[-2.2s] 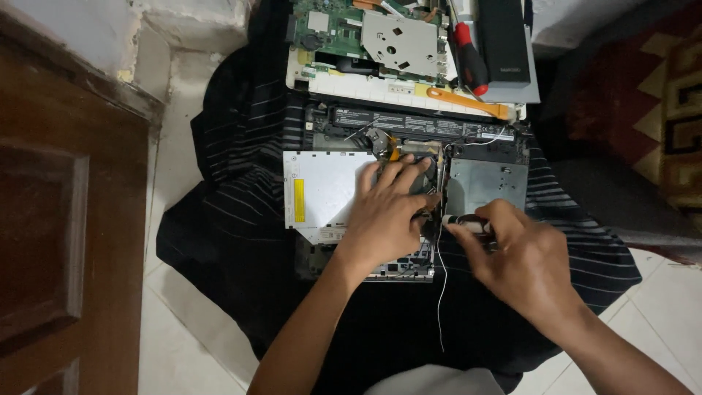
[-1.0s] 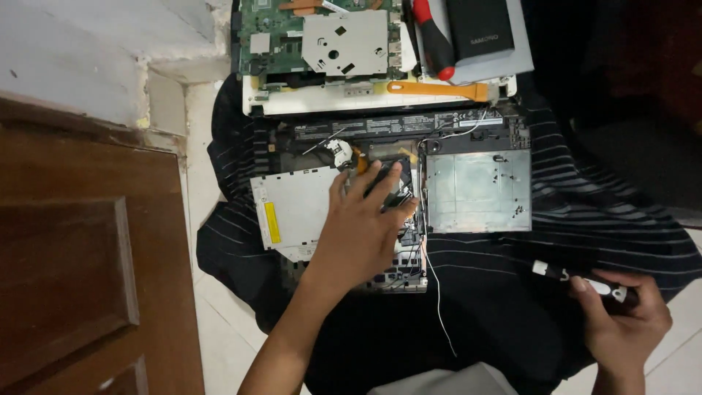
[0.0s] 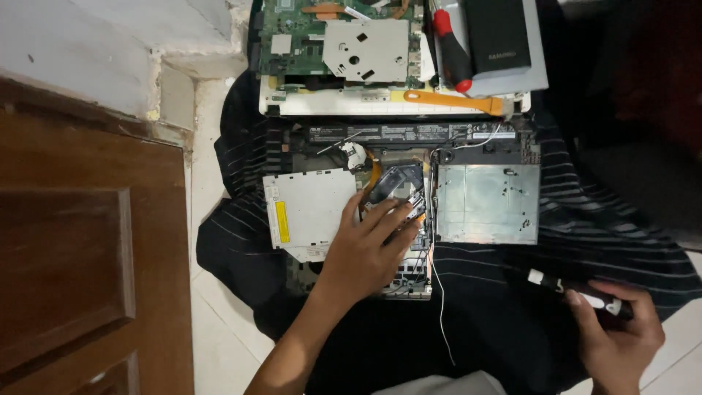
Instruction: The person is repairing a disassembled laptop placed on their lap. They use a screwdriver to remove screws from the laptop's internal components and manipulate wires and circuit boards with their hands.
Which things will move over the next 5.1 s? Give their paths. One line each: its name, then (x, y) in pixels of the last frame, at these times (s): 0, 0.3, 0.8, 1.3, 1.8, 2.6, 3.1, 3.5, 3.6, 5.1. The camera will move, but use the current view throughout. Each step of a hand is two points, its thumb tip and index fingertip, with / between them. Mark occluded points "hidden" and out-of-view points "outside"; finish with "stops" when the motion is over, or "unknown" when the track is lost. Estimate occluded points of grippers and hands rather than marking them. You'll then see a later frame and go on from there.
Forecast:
black and white screwdriver: (571, 290) (500, 267) (464, 252) (462, 250) (458, 251) (431, 249) (427, 251) (423, 245) (423, 244) (433, 248)
left hand: (410, 239)/(417, 224) (411, 237)/(415, 217) (408, 238)/(412, 216) (407, 240)/(416, 216) (408, 240)/(414, 217) (404, 240)/(415, 220) (403, 240)/(415, 223) (401, 246)/(415, 216) (400, 244)/(416, 218) (395, 238)/(401, 235)
right hand: (575, 290)/(598, 287) (501, 286)/(523, 262) (468, 267)/(486, 247) (466, 266)/(484, 244) (462, 268)/(480, 248) (427, 264)/(450, 254) (430, 267)/(431, 237) (424, 262)/(429, 245) (424, 259)/(432, 245) (428, 258)/(451, 252)

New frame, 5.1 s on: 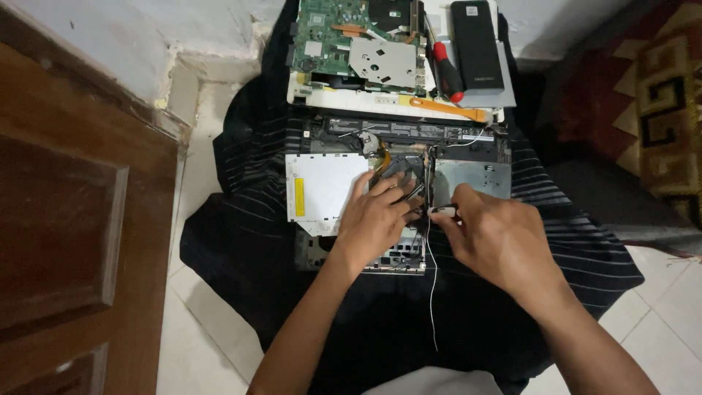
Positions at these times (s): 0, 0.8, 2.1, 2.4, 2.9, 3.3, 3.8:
black and white screwdriver: (449, 212) (449, 208) (450, 203) (468, 206) (600, 216) (592, 215) (585, 214)
black optical drive mechanism with orange ribbon cable: (404, 179) (403, 178) (402, 181) (402, 181) (408, 180) (410, 179) (419, 178)
left hand: (407, 215)/(411, 214) (410, 215)/(413, 210) (413, 217)/(421, 200) (413, 215)/(420, 205) (429, 216)/(425, 206) (435, 215)/(431, 205) (419, 225)/(420, 203)
right hand: (444, 220)/(464, 213) (441, 221)/(451, 204) (436, 209)/(454, 203) (453, 213)/(472, 199) (631, 212)/(619, 215) (622, 213)/(612, 215) (613, 213)/(608, 214)

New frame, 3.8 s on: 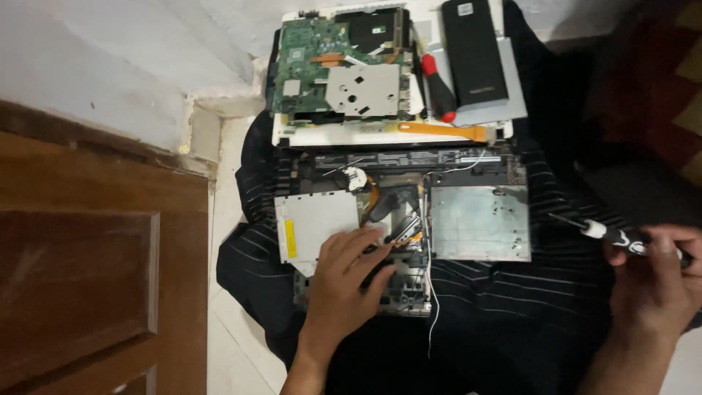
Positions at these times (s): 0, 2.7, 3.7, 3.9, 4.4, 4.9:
black and white screwdriver: (621, 237) (603, 224) (602, 230) (610, 220) (639, 213) (510, 201)
right hand: (659, 238)/(654, 237) (637, 221)/(630, 225) (632, 227)/(630, 231) (639, 229)/(643, 230) (665, 216)/(661, 213) (516, 206)/(531, 192)

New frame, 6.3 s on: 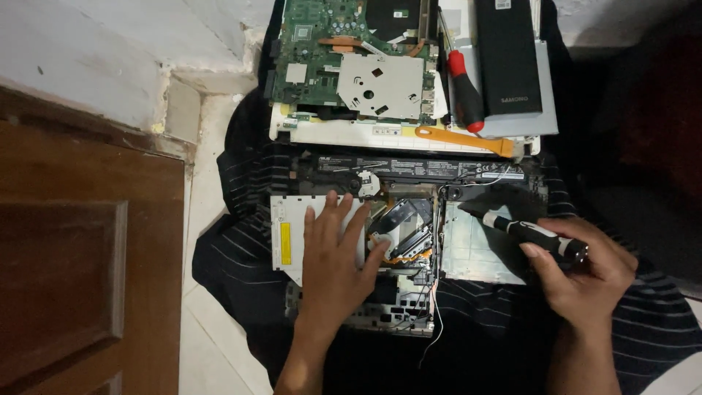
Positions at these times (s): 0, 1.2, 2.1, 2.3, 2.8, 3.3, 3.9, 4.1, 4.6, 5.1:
black and white screwdriver: (524, 230) (558, 233) (571, 239) (573, 241) (578, 250) (587, 268) (586, 272) (584, 272) (586, 271) (597, 266)
left hand: (386, 243)/(370, 206) (473, 224)/(475, 219) (485, 232)/(487, 227) (489, 234)/(491, 233) (491, 245)/(495, 243) (491, 258)/(493, 253) (495, 257)/(497, 250) (493, 257)/(496, 249) (490, 257)/(493, 247) (475, 226)/(466, 223)
right hand: (524, 239)/(545, 226) (573, 239)/(585, 223) (591, 248)/(596, 229) (594, 250)/(600, 228) (605, 261)/(603, 236) (618, 288)/(615, 258) (613, 294)/(613, 261) (612, 292)/(614, 262) (616, 292)/(616, 261) (631, 287)/(631, 256)

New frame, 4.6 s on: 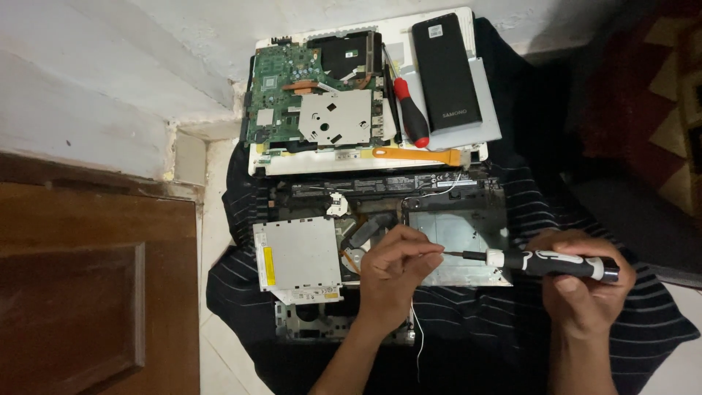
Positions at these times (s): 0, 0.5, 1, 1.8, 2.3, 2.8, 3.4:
black and white screwdriver: (534, 262) (547, 256) (548, 258) (543, 253) (543, 248) (547, 250) (548, 253)
left hand: (439, 257)/(441, 248) (429, 230)/(423, 228) (428, 221)/(419, 214) (362, 278)/(357, 265) (382, 281)/(375, 260) (381, 283)/(376, 264) (435, 295)/(412, 267)
right hand: (561, 280)/(561, 250) (578, 274)/(578, 243) (575, 275)/(577, 246) (574, 269)/(573, 238) (571, 262)/(572, 235) (577, 263)/(577, 239) (577, 267)/(579, 238)

